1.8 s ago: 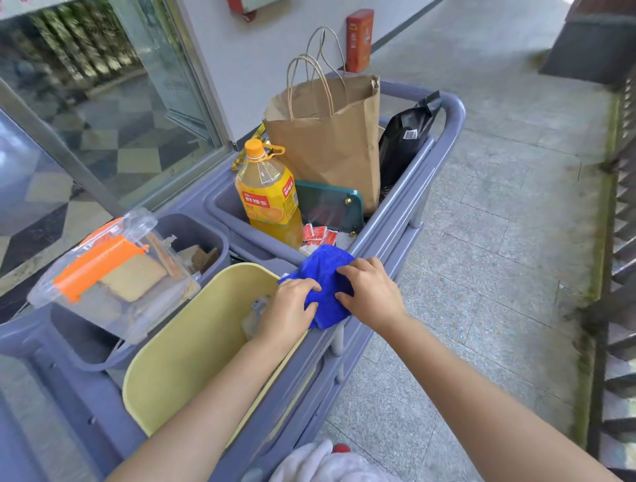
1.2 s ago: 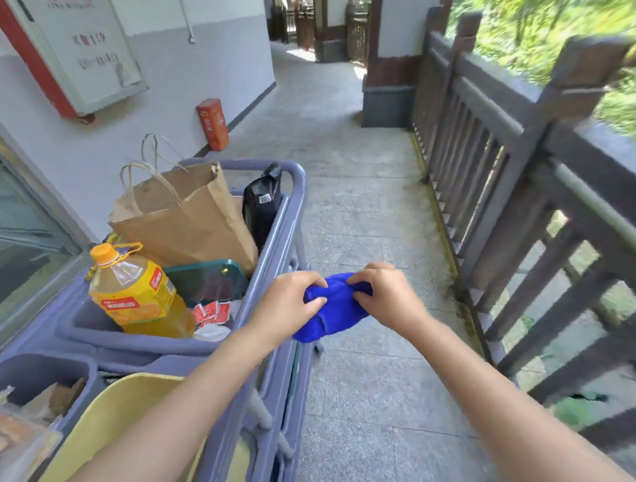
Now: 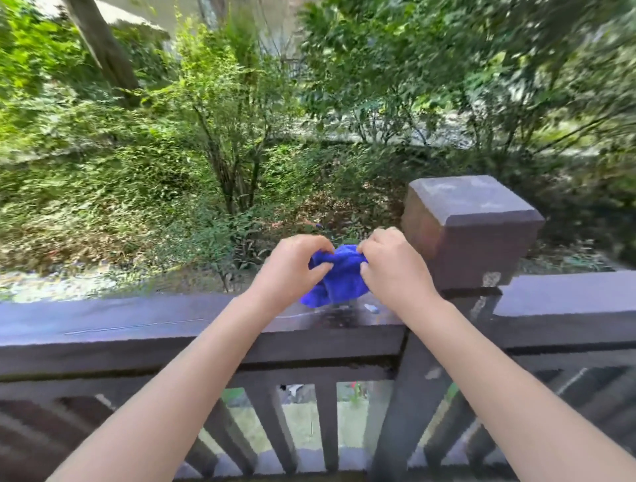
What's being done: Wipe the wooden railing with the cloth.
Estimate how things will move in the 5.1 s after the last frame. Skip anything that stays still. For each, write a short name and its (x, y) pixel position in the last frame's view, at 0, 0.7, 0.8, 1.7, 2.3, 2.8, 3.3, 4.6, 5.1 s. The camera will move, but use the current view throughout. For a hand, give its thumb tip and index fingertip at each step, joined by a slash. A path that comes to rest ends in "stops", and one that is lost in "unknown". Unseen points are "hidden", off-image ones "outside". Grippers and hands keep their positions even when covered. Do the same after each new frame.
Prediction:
blue cloth: (340, 276) (337, 312) (338, 310) (228, 317) (303, 311) (245, 317) (88, 326) outside outside
left hand: (325, 264)/(330, 255) (340, 332)/(333, 285) (330, 319)/(323, 280) (231, 304)/(235, 283) (334, 300)/(330, 276) (269, 316)/(269, 293) (113, 323)/(123, 299) outside outside
right hand: (370, 259)/(365, 255) (345, 294)/(350, 268) (348, 293)/(356, 265) (239, 302)/(250, 275) (354, 295)/(360, 265) (323, 307)/(338, 279) (167, 319)/(188, 287) outside/(31, 308) outside

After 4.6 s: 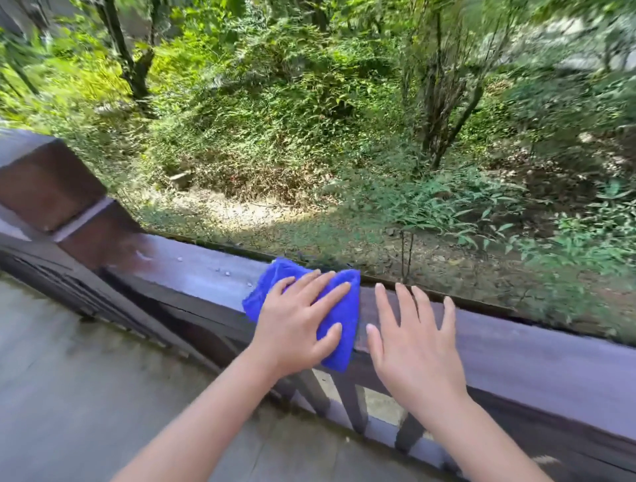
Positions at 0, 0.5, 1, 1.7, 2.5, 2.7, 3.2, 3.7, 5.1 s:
blue cloth: (308, 311) (186, 276) (182, 273) (146, 274) (140, 263) (134, 261) (97, 282) outside (51, 225)
left hand: (335, 323)/(343, 288) (210, 281)/(223, 257) (196, 282)/(212, 258) (162, 278)/(164, 259) (139, 274)/(146, 242) (138, 276)/(142, 242) (92, 303)/(105, 276) outside (38, 227)/(59, 211)
right hand: (375, 327)/(388, 300) (280, 297)/(311, 279) (230, 285)/(263, 268) (197, 276)/(232, 259) (146, 267)/(154, 231) (134, 269)/(143, 240) (117, 292)/(112, 281) (13, 310)/outside (50, 233)/(72, 220)

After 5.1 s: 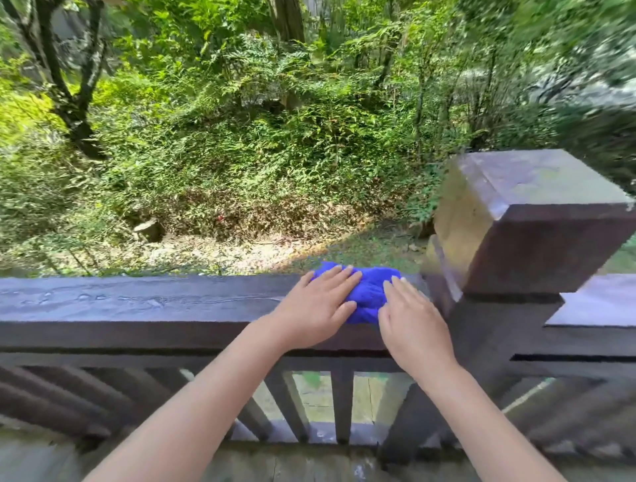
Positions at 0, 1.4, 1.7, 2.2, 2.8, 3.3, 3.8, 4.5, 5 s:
blue cloth: (360, 292) (355, 294) (269, 294) (236, 295) (42, 301) (63, 298) outside outside outside
left hand: (352, 298)/(360, 270) (378, 296)/(373, 271) (284, 297)/(284, 273) (266, 297)/(261, 265) (45, 304)/(59, 287) (66, 313)/(82, 281) outside outside outside
right hand: (384, 302)/(386, 278) (397, 285)/(400, 259) (362, 297)/(387, 267) (306, 293)/(318, 261) (149, 296)/(171, 265) (95, 295)/(120, 266) outside/(17, 269) outside outside

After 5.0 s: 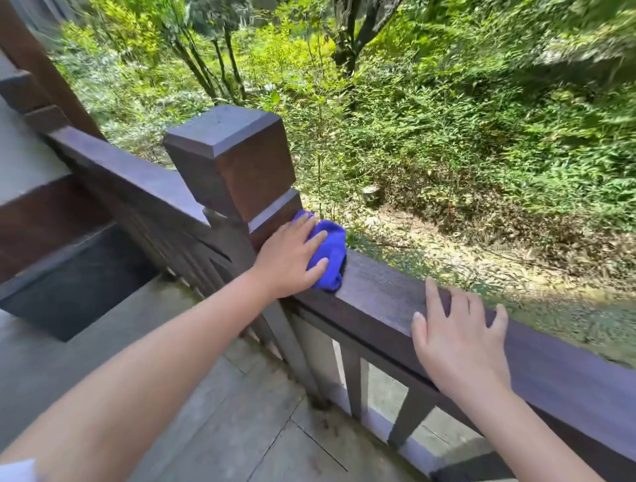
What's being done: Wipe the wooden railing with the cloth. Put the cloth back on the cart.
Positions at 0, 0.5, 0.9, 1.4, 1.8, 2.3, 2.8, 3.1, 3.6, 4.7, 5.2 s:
blue cloth: (323, 250) (353, 279) (327, 267) (318, 267) (324, 282) (347, 321) (502, 298) outside hidden hidden hidden
left hand: (324, 256)/(319, 231) (372, 288)/(350, 272) (334, 272)/(321, 255) (303, 283)/(303, 242) (313, 304)/(317, 269) (331, 316)/(338, 304) (483, 283)/(493, 268) outside unknown
right hand: (422, 312)/(435, 276) (419, 313)/(432, 278) (434, 316)/(431, 280) (331, 279)/(325, 246) (345, 289)/(340, 279) (372, 311)/(361, 292) (555, 289)/(545, 275) outside unknown

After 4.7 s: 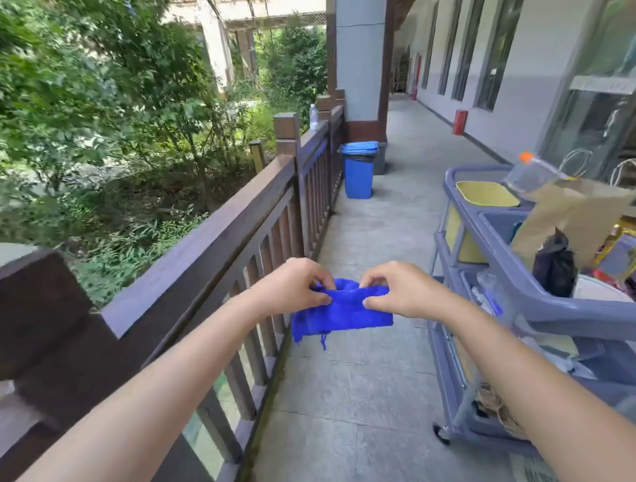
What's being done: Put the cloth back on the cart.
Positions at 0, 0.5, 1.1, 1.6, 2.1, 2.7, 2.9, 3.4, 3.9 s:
blue cloth: (341, 309) (345, 226) (354, 176) (406, 158) (463, 163) (496, 175) (494, 180) (484, 204) (482, 204)
left hand: (327, 296)/(331, 295) (336, 218)/(339, 217) (349, 170)/(352, 170) (405, 152)/(408, 153) (466, 155)/(469, 157) (504, 168)/(505, 170) (504, 175)/(502, 176) (489, 200)/(492, 202) (482, 200)/(489, 203)
right hand: (366, 301)/(361, 298) (360, 221)/(356, 219) (365, 174)/(363, 173) (416, 158)/(416, 157) (471, 163)/(473, 164) (501, 175)/(503, 176) (498, 181)/(499, 180) (481, 207)/(487, 208) (478, 204)/(487, 208)

